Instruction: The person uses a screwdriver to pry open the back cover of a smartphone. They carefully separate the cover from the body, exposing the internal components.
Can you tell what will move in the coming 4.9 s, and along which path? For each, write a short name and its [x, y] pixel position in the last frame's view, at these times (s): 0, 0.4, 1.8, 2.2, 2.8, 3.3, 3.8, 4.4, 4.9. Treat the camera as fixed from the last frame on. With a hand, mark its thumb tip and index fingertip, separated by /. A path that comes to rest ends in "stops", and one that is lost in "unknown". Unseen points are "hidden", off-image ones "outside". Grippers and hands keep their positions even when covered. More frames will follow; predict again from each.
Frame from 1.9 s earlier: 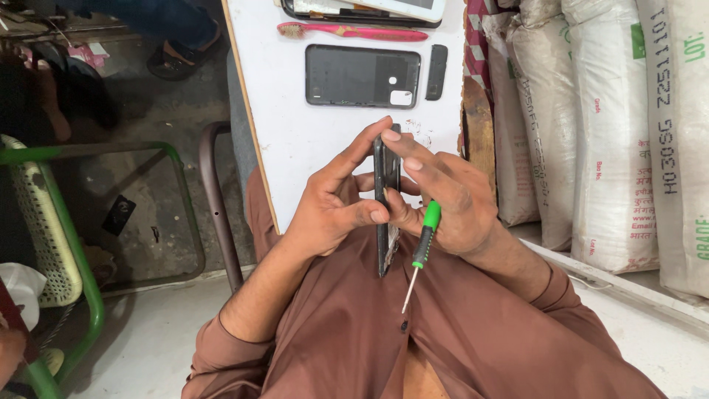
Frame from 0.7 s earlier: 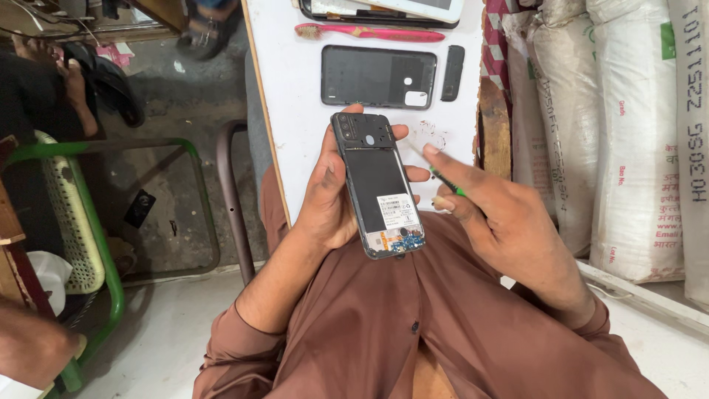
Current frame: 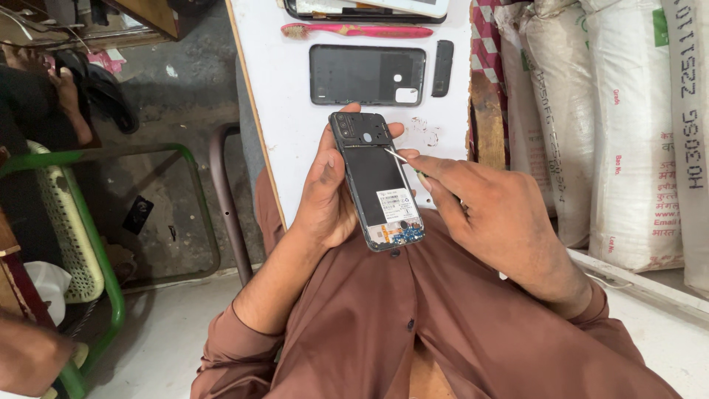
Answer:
black smartphone with exposed back: [376, 182] [376, 179] [386, 184] [376, 182] [378, 188] [375, 188] [361, 189] [357, 178] [359, 177]
green and black screwdriver: [432, 181] [425, 177] [422, 179] [413, 173] [406, 184] [406, 179] [402, 178] [398, 173] [398, 173]
left hand: [330, 153]/[359, 103] [331, 153]/[356, 100] [342, 166]/[360, 102] [329, 165]/[346, 98] [358, 173]/[352, 107] [362, 183]/[344, 116] [340, 171]/[335, 123] [296, 139]/[327, 128] [304, 136]/[328, 132]
right hand: [432, 185]/[413, 159] [433, 187]/[412, 158] [427, 185]/[418, 162] [418, 181]/[406, 155] [410, 192]/[400, 165] [406, 192]/[394, 156] [398, 187]/[391, 159] [388, 178]/[384, 154] [385, 176]/[380, 155]

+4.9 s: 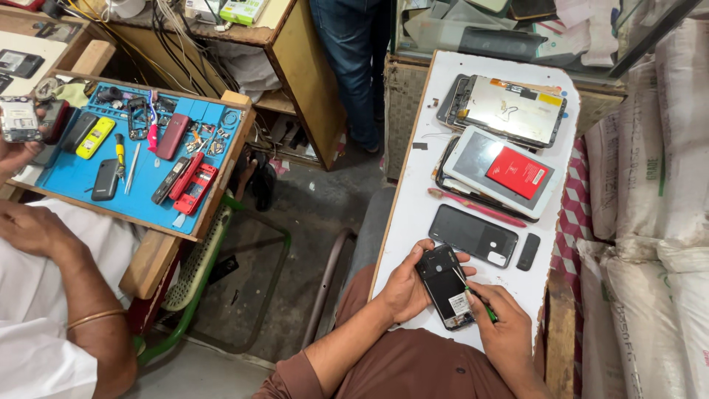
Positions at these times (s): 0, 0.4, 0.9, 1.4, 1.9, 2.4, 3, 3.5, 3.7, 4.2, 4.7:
black smartphone with exposed back: [446, 287] [446, 285] [448, 271] stops
green and black screwdriver: [477, 297] [473, 298] [474, 288] [465, 288] [467, 287] [466, 286] [465, 283] [467, 281] [467, 281] [463, 280] [460, 284]
left hand: [419, 243]/[436, 248] [419, 246]/[443, 247] [417, 238]/[445, 233] [409, 234]/[443, 230] [411, 237]/[445, 228] [449, 290]/[445, 220] [432, 273]/[449, 225] [432, 270]/[450, 226] [436, 273]/[451, 224] [435, 275]/[448, 224] [429, 274]/[447, 220]
right hand: [467, 295]/[467, 279] [468, 296]/[470, 280] [467, 288]/[468, 271] [458, 283]/[457, 266] [463, 287]/[460, 271] [464, 290]/[463, 275] [464, 288]/[463, 268] [463, 287]/[462, 263] [466, 289]/[464, 267] [463, 289]/[457, 266] [463, 293]/[456, 272]

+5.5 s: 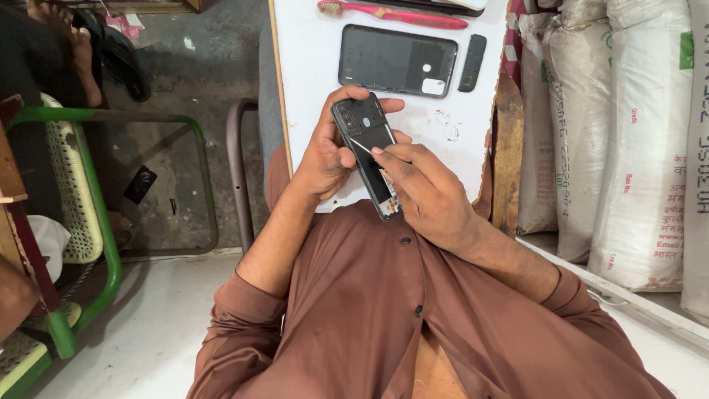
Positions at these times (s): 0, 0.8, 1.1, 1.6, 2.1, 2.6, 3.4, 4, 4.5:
black smartphone with exposed back: [370, 155] [369, 154] [368, 155] [375, 153] [377, 161] [379, 163] [384, 163] [403, 211] [430, 235]
green and black screwdriver: [384, 165] [386, 164] [392, 174] [403, 180] [400, 178] [401, 175] [405, 173] [423, 221] [456, 258]
left hand: [346, 161]/[368, 89] [358, 161]/[367, 86] [378, 167]/[362, 89] [393, 183]/[372, 95] [367, 189]/[371, 90] [373, 179]/[378, 86] [387, 174]/[383, 88] [404, 212]/[405, 142] [434, 247]/[422, 188]
right hand: [392, 173]/[375, 150] [396, 173]/[377, 149] [400, 176]/[386, 159] [409, 181]/[399, 165] [409, 180]/[397, 166] [409, 177]/[398, 161] [412, 176]/[402, 160] [422, 217]/[414, 200] [451, 252]/[447, 237]

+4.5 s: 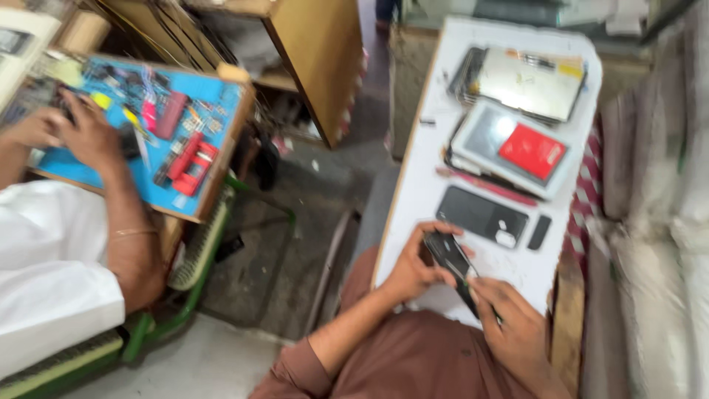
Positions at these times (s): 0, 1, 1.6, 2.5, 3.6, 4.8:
black smartphone with exposed back: [456, 272] [399, 168] [403, 168] [406, 178] [404, 174] [419, 201]
green and black screwdriver: [480, 297] [418, 213] [420, 214] [433, 225] [420, 216] [457, 203]
left hand: [460, 283]/[451, 225] [420, 194]/[379, 144] [425, 198]/[384, 150] [416, 202]/[395, 154] [411, 196]/[379, 138] [405, 188]/[411, 129]
right hand: [475, 291]/[473, 276] [417, 218]/[420, 202] [420, 219]/[424, 206] [434, 229]/[429, 211] [433, 216]/[416, 211] [410, 186]/[425, 150]

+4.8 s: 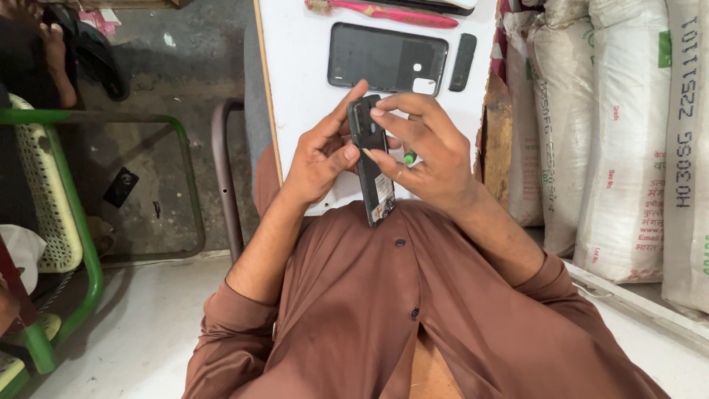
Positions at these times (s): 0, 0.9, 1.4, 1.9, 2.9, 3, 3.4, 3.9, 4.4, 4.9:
black smartphone with exposed back: [372, 161] [372, 174] [371, 174] [372, 173] [384, 170] stops
green and black screwdriver: [410, 157] [401, 183] [392, 187] [400, 180] [438, 179] [436, 182] [431, 189] [423, 198] stops
left hand: [356, 149]/[358, 84] [364, 175]/[370, 100] [368, 171]/[370, 101] [372, 169]/[372, 96] [389, 172]/[387, 94] [387, 172]/[387, 95] [386, 175]/[388, 97] [394, 179]/[394, 98] stops
right hand: [359, 146]/[366, 102] [358, 152]/[356, 113] [361, 146]/[358, 109] [370, 153]/[373, 118] [393, 164]/[397, 120] [390, 163]/[394, 121] [387, 163]/[394, 127] stops

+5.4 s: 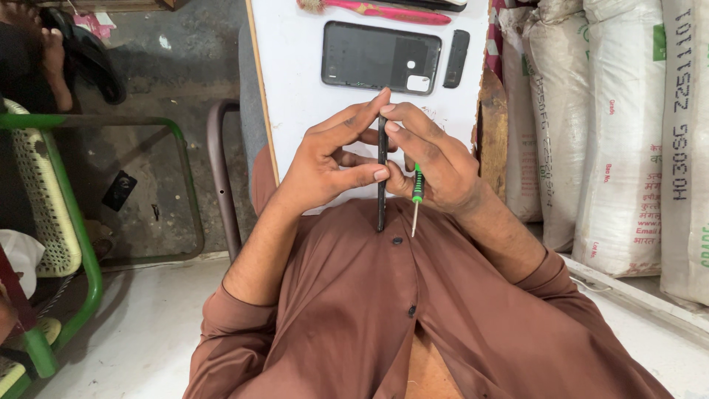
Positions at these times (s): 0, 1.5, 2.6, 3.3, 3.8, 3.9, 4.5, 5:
black smartphone with exposed back: [382, 171] [392, 141] [385, 152] [388, 156] [390, 155] stops
green and black screwdriver: [418, 195] [454, 187] [424, 222] [428, 223] [429, 223] [429, 223] [434, 219] [424, 220]
left hand: [391, 176]/[387, 91] [398, 190]/[377, 94] [395, 185]/[378, 110] [395, 184]/[386, 116] [395, 183]/[387, 117] [397, 182]/[387, 117] [395, 182]/[388, 109] [401, 188]/[389, 109]
right hand: [382, 159]/[393, 123] [397, 183]/[407, 130] [396, 197]/[397, 158] [397, 192]/[399, 159] [399, 192]/[402, 160] [399, 192]/[402, 160] [401, 191]/[404, 157] [401, 187]/[403, 152]

